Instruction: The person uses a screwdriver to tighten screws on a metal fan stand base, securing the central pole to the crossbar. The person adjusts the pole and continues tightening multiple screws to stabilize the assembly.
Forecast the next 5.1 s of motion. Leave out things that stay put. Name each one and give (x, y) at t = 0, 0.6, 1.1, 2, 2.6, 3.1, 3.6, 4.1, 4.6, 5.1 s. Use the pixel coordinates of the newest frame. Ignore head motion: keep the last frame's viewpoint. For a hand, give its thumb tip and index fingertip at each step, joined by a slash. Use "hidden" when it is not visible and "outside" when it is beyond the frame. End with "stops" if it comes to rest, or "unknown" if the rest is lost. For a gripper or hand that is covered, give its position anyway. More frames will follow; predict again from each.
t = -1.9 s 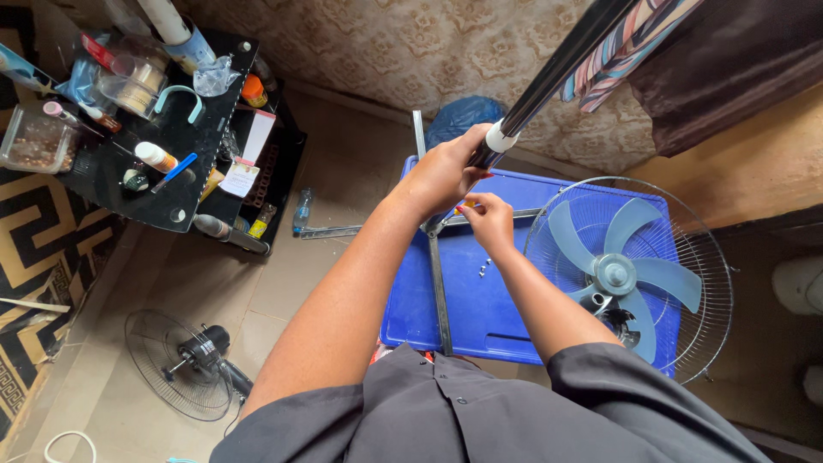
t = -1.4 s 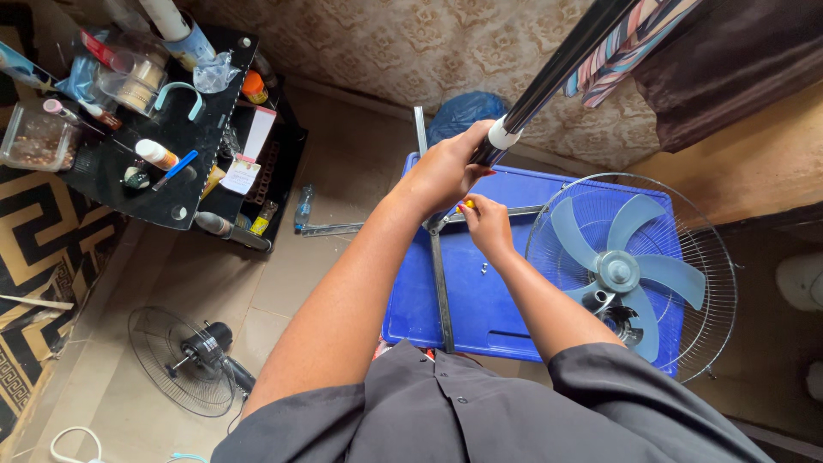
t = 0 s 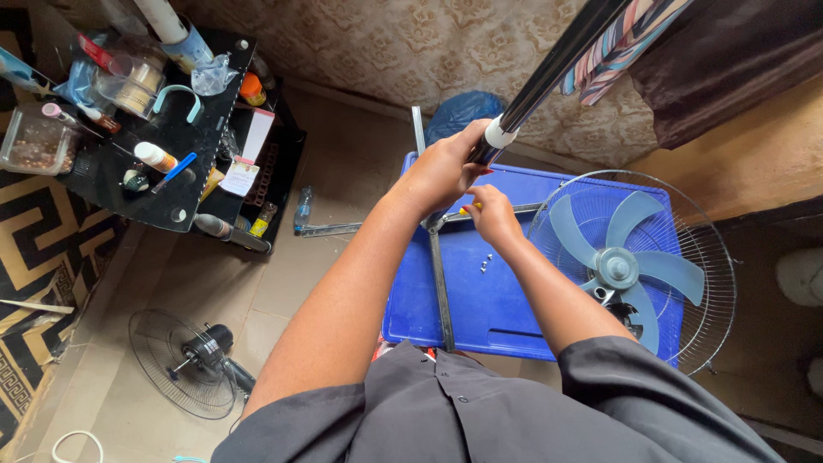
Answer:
right hand: (466, 208)/(466, 192) (468, 207)/(460, 200) (464, 205)/(466, 196) (465, 208)/(468, 196) (470, 213)/(464, 202) (481, 216)/(470, 210) (491, 198)/(482, 194) (446, 214)/(457, 216) (443, 213)/(444, 211) (476, 276)/(484, 278)

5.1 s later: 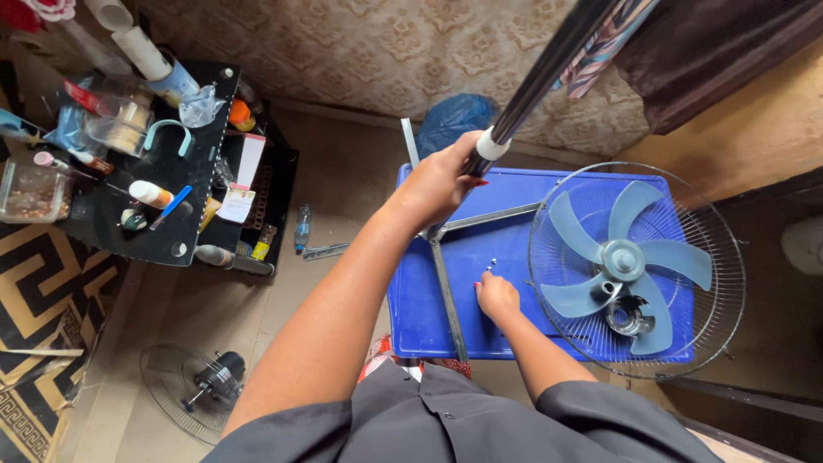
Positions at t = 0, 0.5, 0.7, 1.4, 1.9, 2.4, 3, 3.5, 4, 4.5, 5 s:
black fan pole with white collar: (486, 152) (470, 141) (457, 101) (387, 117) (391, 129) (387, 136) (559, 167) (606, 208) (606, 209) (597, 216) (597, 215)
yellow-handled screwdriver: hidden hidden (502, 293) (534, 304) (549, 323) (555, 301) (635, 311) (660, 327) (659, 324) (654, 320) (652, 317)
metal cross-shaped fan base: (432, 231) (432, 231) (432, 231) (432, 231) (432, 231) (432, 231) (432, 231) (432, 231) (420, 222) (421, 216) (409, 211)
left hand: (476, 180)/(490, 136) (471, 167)/(482, 126) (467, 131)/(464, 83) (417, 134)/(405, 114) (429, 145)/(416, 133) (425, 151)/(401, 139) (503, 216)/(479, 193) (410, 286)/(397, 283) (441, 300)/(412, 293) (425, 297)/(412, 294) (416, 293)/(406, 288)
right hand: (477, 283)/(486, 284) (479, 296)/(485, 295) (488, 295)/(493, 291) (528, 260)/(510, 261) (529, 293)/(519, 292) (525, 300)/(546, 282) (613, 307)/(627, 284) (641, 325)/(656, 309) (633, 326)/(654, 312) (626, 320)/(651, 303) (623, 316)/(650, 300)

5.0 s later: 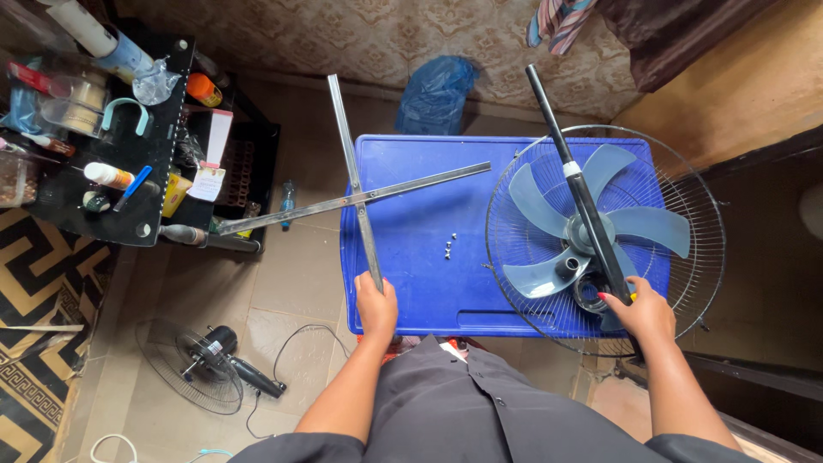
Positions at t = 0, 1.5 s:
black fan pole with white collar: (580, 190) (540, 203)
left hand: (384, 279)/(375, 275) (362, 301)/(353, 279)
right hand: (601, 297)/(633, 279) (475, 240)/(481, 229)

